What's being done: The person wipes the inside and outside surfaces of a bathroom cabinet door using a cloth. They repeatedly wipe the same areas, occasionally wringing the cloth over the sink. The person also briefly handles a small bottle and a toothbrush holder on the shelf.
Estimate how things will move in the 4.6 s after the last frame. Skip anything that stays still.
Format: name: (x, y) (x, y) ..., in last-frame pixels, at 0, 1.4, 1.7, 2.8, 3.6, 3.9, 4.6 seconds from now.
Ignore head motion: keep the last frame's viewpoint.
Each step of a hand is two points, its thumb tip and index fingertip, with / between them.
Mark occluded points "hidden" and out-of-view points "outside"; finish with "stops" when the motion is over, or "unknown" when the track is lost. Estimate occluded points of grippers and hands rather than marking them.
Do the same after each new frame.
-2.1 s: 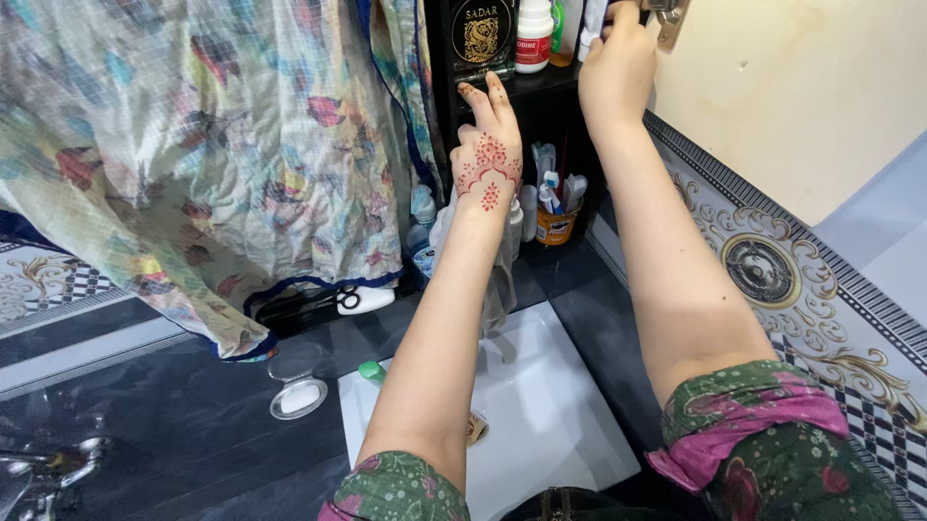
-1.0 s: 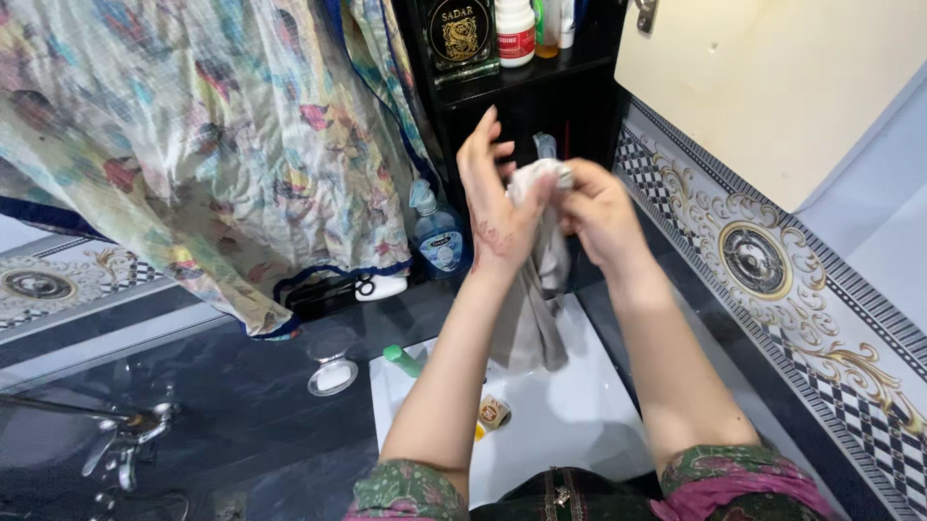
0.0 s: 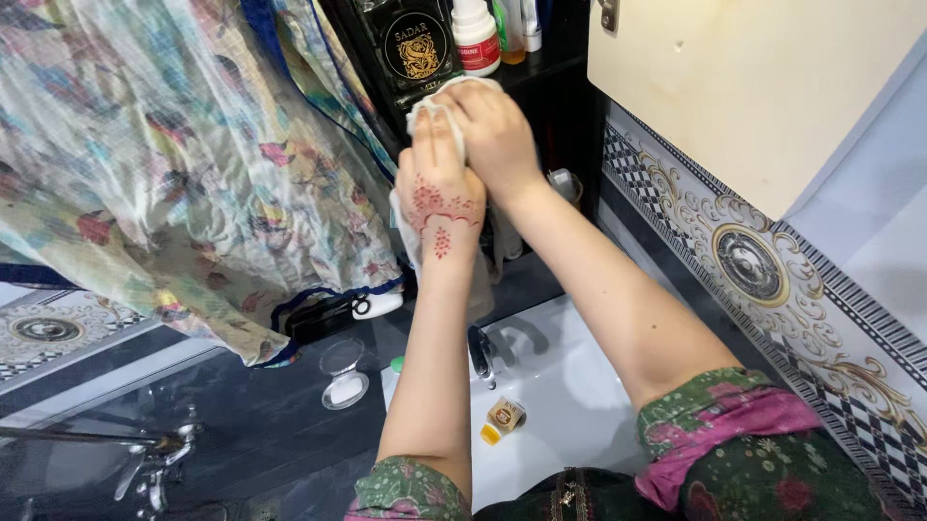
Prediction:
off-white cleaning cloth: (452, 181) (455, 199) (481, 175) (585, 230) (549, 263) (574, 265) (609, 159)
left hand: (453, 161)/(438, 109) (458, 175)/(429, 134) (479, 194)/(457, 147) (570, 248)/(546, 208) (560, 274)/(547, 246) (584, 286)/(581, 264) (602, 252)/(600, 209)
right hand: (443, 121)/(438, 101) (436, 126)/(439, 108) (485, 98)/(469, 82) unknown

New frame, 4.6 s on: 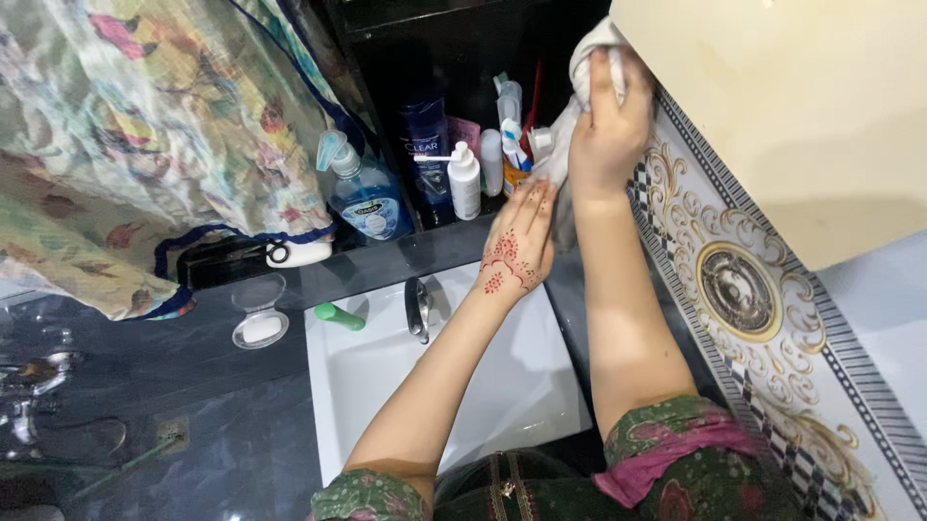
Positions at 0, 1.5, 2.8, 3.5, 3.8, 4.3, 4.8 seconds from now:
off-white cleaning cloth: (577, 123) (508, 248) (460, 246) (478, 304) (477, 329) (457, 318) (471, 334)
left hand: (543, 233)/(552, 183) (457, 279)/(445, 231) (467, 291)/(462, 263) (474, 309)/(460, 288) (486, 315)/(458, 279) (415, 264)/(377, 248) (413, 231)/(350, 212)
right hand: (602, 98)/(601, 50) (523, 205)/(537, 191) (451, 240)/(444, 211) (478, 284)/(470, 270) (482, 281)/(471, 275) (454, 277)/(466, 268) (463, 292)/(455, 276)

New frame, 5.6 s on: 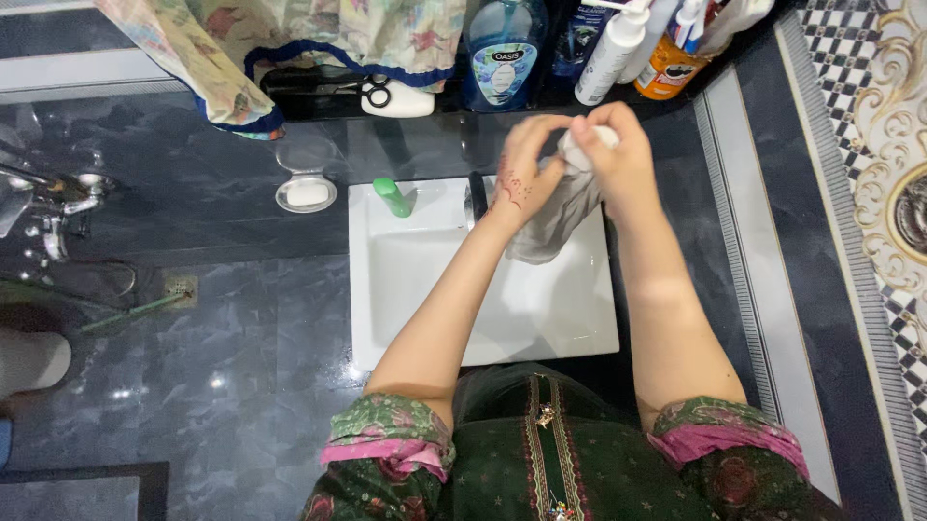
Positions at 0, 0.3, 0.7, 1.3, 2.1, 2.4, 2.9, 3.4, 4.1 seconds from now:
off-white cleaning cloth: (565, 195) (619, 180) (808, 116) outside outside outside outside outside outside
left hand: (556, 155)/(563, 122) (605, 129)/(618, 93) (813, 114)/outside unknown
right hand: (573, 132)/(587, 128) (658, 143)/(686, 108) outside unknown

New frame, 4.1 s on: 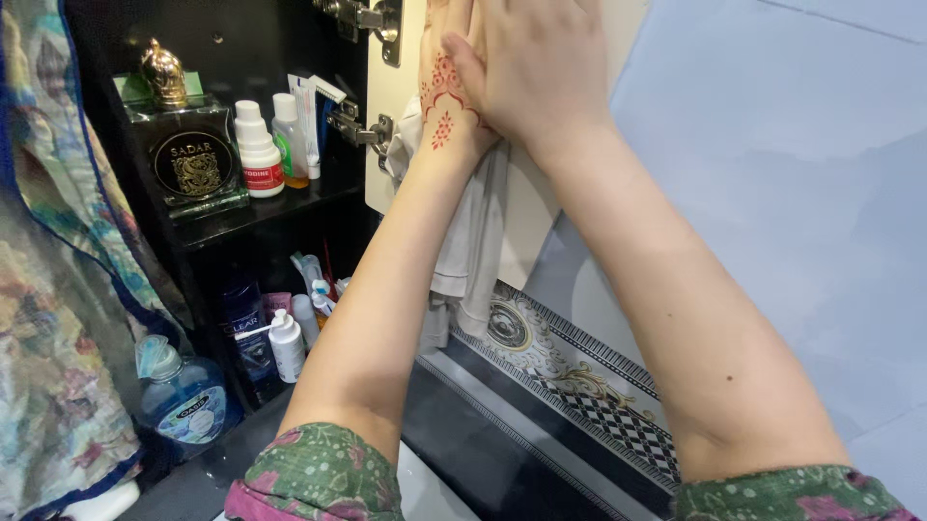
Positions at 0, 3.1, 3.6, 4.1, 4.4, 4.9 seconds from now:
off-white cleaning cloth: (466, 195) hidden hidden (521, 253) (511, 251) (450, 256)

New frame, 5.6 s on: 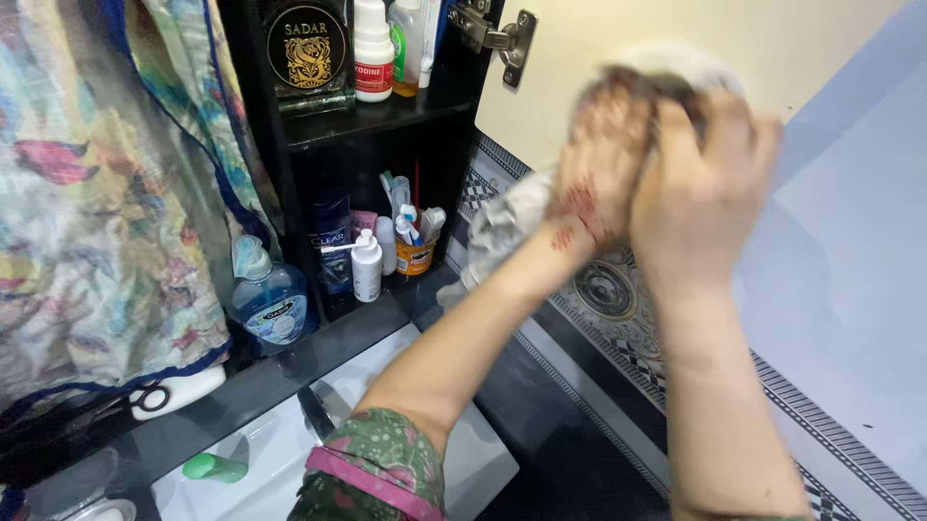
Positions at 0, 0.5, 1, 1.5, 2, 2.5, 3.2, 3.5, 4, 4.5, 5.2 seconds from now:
off-white cleaning cloth: (579, 174) (553, 242) (495, 198) (590, 291) (595, 263) (602, 228) (564, 290) (558, 333) (508, 440) (551, 377) (532, 398)
left hand: (645, 172)/(641, 82) (604, 202)/(571, 148) (540, 183)/(501, 139) (639, 278)/(618, 221) unknown
right hand: (674, 151)/(667, 113) (576, 186)/(585, 160) (498, 157)/(505, 140) (636, 263)/(639, 239) unknown

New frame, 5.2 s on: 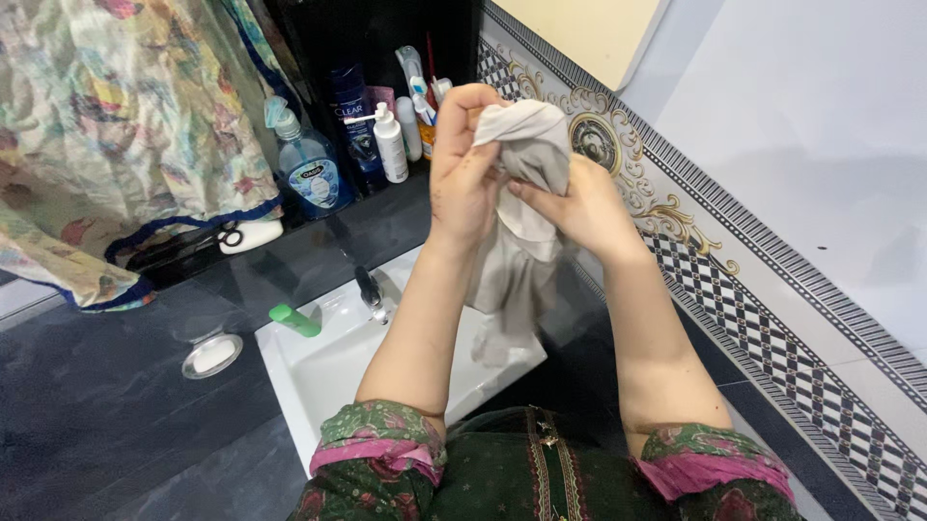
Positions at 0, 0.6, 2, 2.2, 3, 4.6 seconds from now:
off-white cleaning cloth: (519, 217) (555, 76) outside (576, 31) (499, 50) outside
left hand: (495, 142)/(493, 103) (581, 156)/(562, 7) outside outside outside outside
right hand: (509, 190)/(528, 161) (602, 60)/(647, 38) unknown

